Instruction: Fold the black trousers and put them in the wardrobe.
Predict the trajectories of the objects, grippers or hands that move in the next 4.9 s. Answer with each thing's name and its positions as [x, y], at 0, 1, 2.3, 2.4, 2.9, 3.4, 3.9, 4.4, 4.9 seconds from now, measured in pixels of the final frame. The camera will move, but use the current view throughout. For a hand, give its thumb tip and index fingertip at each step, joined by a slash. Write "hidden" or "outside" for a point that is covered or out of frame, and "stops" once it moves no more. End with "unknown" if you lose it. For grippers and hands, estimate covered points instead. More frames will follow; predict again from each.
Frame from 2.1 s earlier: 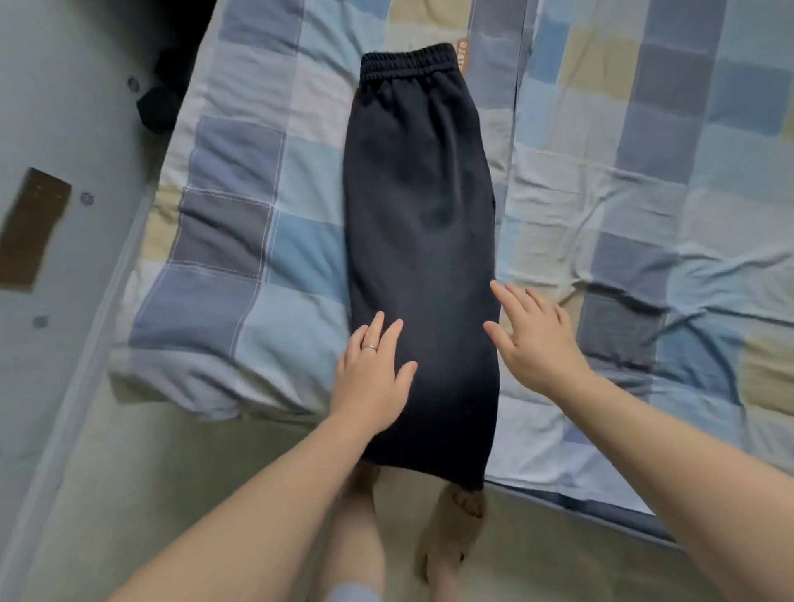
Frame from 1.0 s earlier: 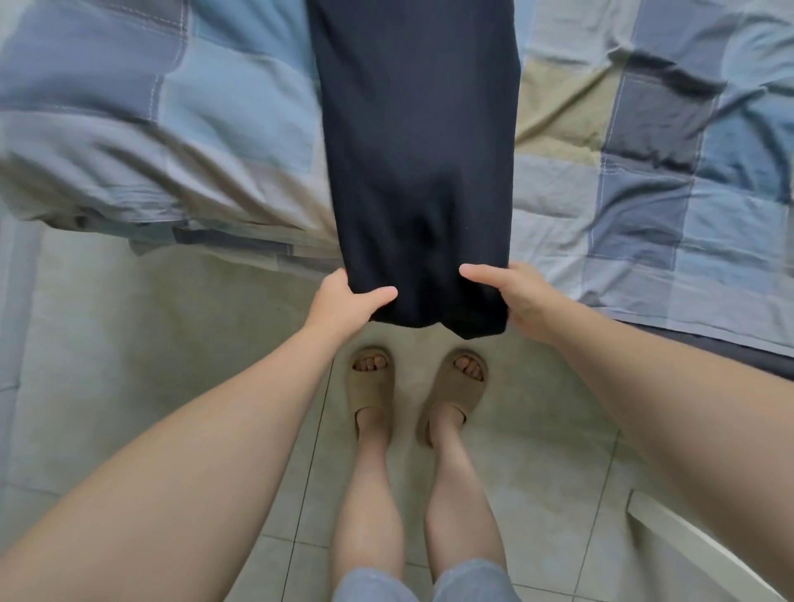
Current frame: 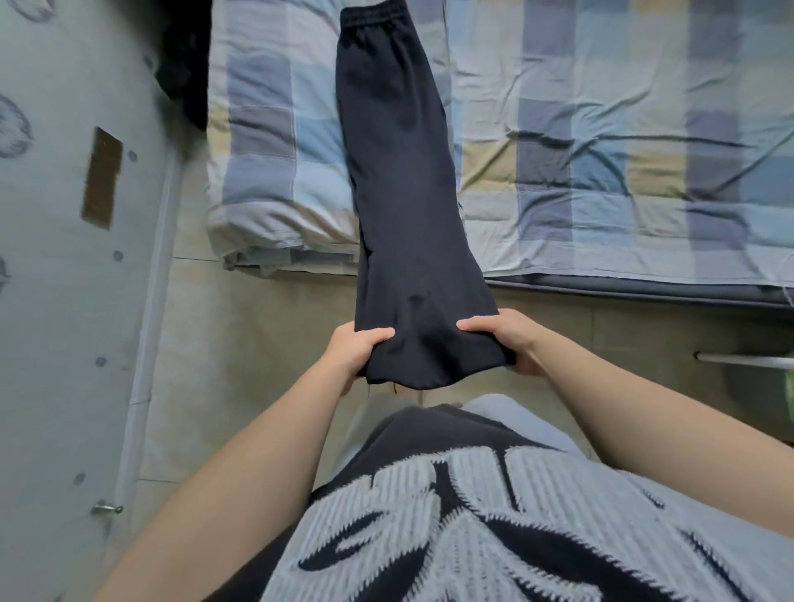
black elastic-waist trousers: [403, 186] [427, 280] [401, 156] [404, 157] [397, 139] [399, 147] [401, 147] [404, 181] [396, 134]
left hand: [392, 333]/[387, 328] [393, 474]/[392, 480] [342, 40]/[352, 49] [350, 51]/[360, 64] [376, 159]/[379, 163] [388, 228]/[365, 233] [381, 214]/[374, 222] [373, 256]/[366, 275] [351, 157]/[357, 171]
right hand: [456, 329]/[454, 325] [517, 460]/[517, 453] [422, 31]/[419, 33] [420, 57]/[418, 56] [446, 170]/[446, 169] [434, 214]/[464, 211] [444, 219]/[451, 224] [461, 255]/[460, 265] [453, 150]/[451, 156]

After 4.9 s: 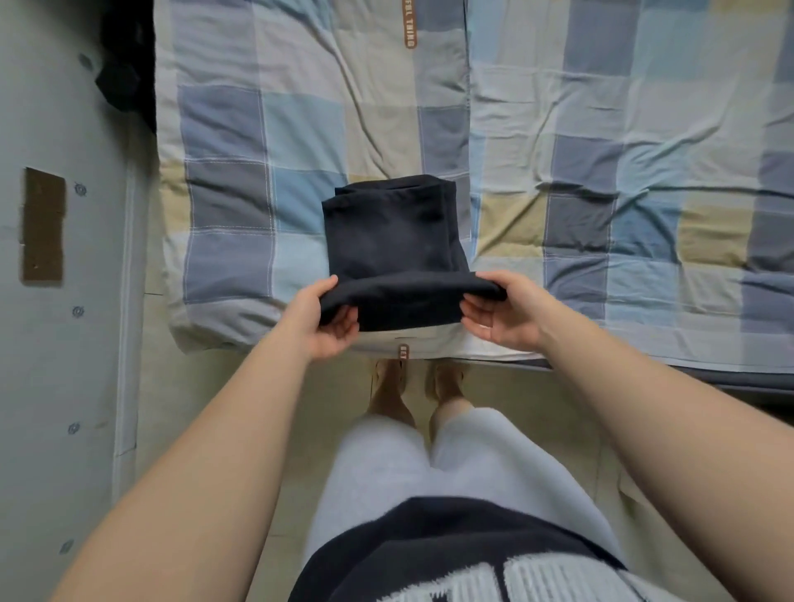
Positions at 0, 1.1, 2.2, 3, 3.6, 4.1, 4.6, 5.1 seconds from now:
black elastic-waist trousers: [399, 254] [396, 233] [438, 357] outside hidden outside outside outside
left hand: [342, 279]/[349, 295] [366, 214]/[337, 219] [402, 319]/[382, 334] outside unknown
right hand: [473, 278]/[470, 286] [424, 226]/[453, 207] [485, 352]/[475, 364] outside unknown

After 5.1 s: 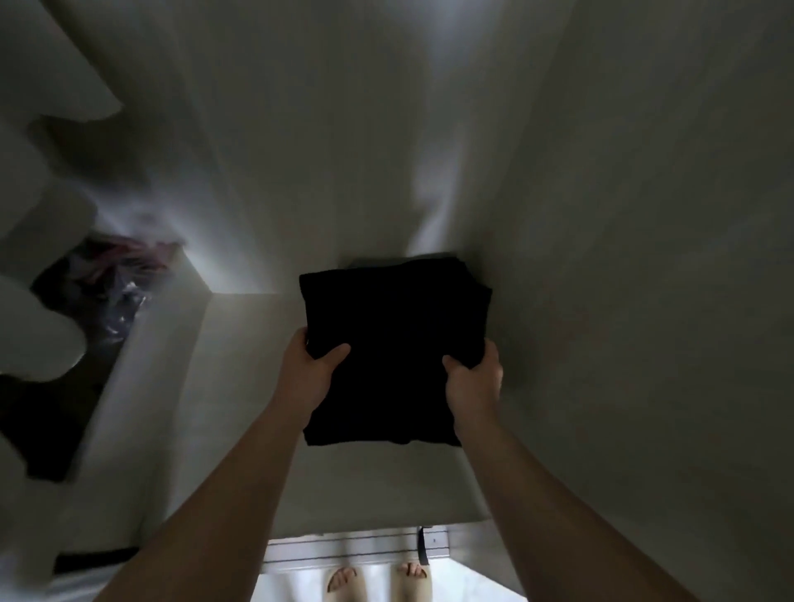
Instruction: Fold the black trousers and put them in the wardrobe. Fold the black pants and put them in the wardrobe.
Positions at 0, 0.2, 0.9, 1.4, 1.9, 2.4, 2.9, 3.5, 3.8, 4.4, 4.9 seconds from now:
black elastic-waist trousers: [392, 353] [413, 315] [415, 322] [417, 323] [419, 327] [419, 327] [419, 327] [419, 327] [419, 327] hidden hidden
left hand: [348, 345]/[328, 331] [373, 304]/[361, 289] [401, 316]/[389, 288] [403, 321]/[391, 290] [383, 462]/[371, 424] [357, 592]/[325, 536] outside unknown
right hand: [446, 358]/[466, 331] [465, 316]/[484, 298] [431, 321]/[445, 296] [429, 328]/[444, 299] [419, 474]/[422, 428] [418, 587]/[409, 522] outside outside outside unknown

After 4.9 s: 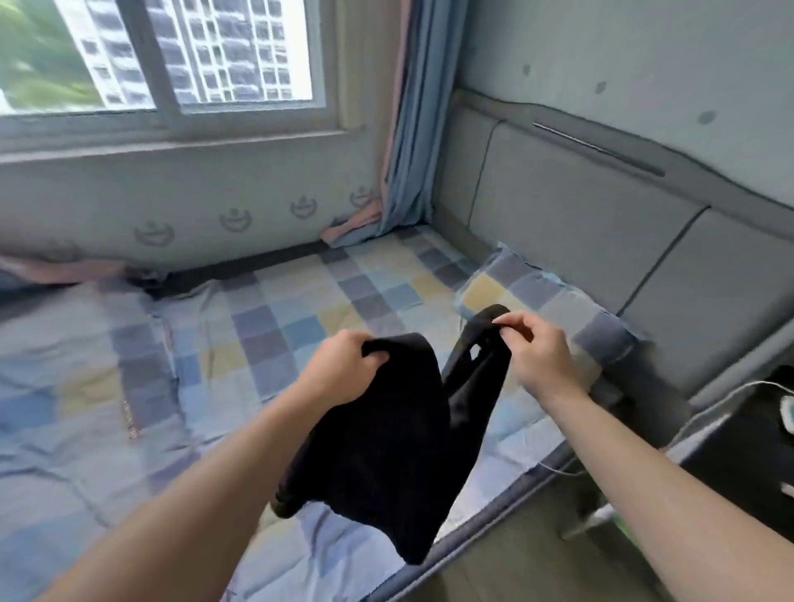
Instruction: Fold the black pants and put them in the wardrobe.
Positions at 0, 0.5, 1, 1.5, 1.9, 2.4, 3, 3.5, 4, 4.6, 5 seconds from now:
black jeans with back pocket: [397, 441] [356, 443] [350, 378] [317, 370] [355, 421] [308, 410] [313, 415] [310, 381] [305, 440] [308, 403] [343, 420]
left hand: [384, 350]/[381, 353] [330, 357]/[331, 359] [301, 351]/[311, 340] [252, 339]/[264, 333] [350, 369]/[315, 359] [268, 336]/[272, 334] [204, 368]/[203, 352] [329, 386]/[316, 380] [260, 396]/[273, 398] [235, 332]/[251, 329] [349, 387]/[321, 361]
right hand: [506, 332]/[493, 329] [380, 444]/[376, 412] [373, 409]/[367, 385] [350, 335]/[360, 354] [312, 312]/[304, 329] [299, 377]/[288, 336] [318, 375]/[330, 393] [291, 306]/[289, 312] [317, 350]/[311, 352] [340, 392]/[352, 403] [302, 317]/[301, 324]

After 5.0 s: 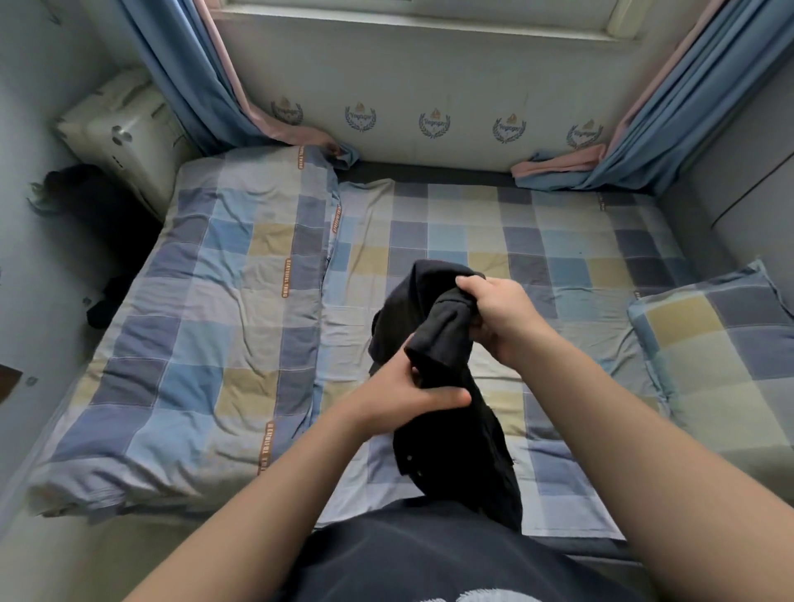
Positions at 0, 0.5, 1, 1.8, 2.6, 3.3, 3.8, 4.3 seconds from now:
black jeans with back pocket: [444, 416] [419, 409] [404, 414] [398, 383] [388, 400] [391, 393] [411, 199] outside
left hand: [466, 397]/[453, 341] [386, 339]/[384, 332] [387, 336]/[397, 333] [283, 326]/[291, 330] [252, 431]/[263, 424] [255, 377]/[257, 380] [158, 22]/[170, 55] outside
right hand: [457, 282]/[451, 290] [431, 370]/[440, 341] [444, 367]/[441, 377] [511, 371]/[500, 370] [526, 398]/[513, 386] [528, 363]/[525, 369] [623, 37]/[623, 57] unknown

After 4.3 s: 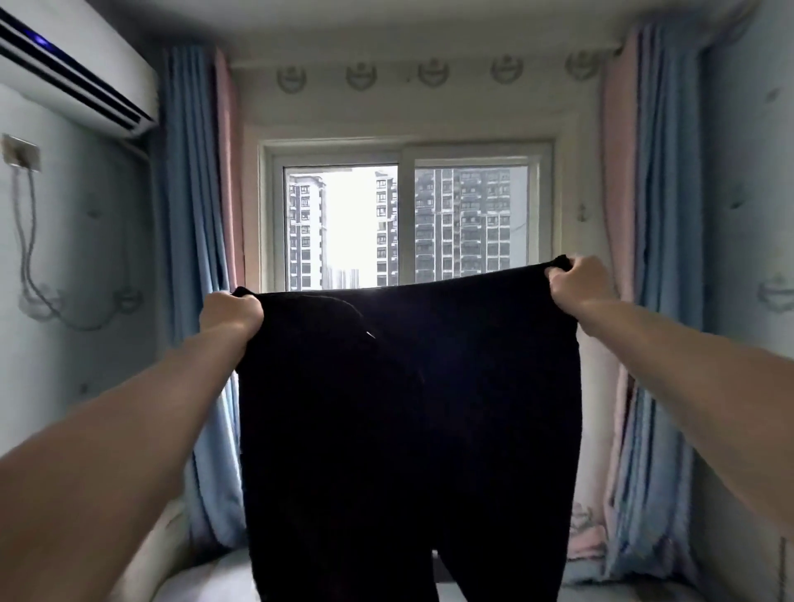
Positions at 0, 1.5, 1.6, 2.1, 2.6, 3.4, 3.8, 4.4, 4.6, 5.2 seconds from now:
black jeans with back pocket: [412, 447] [405, 405] [397, 400] [368, 373] [332, 419] outside outside outside outside outside
left hand: [241, 299]/[240, 308] [376, 287]/[373, 268] [364, 277]/[364, 258] [270, 230]/[267, 215] [113, 171]/[116, 142] outside outside outside outside outside
right hand: [551, 268]/[554, 273] [443, 248]/[461, 238] [455, 274]/[478, 276] [398, 268]/[406, 248] [381, 228]/[391, 196] unknown

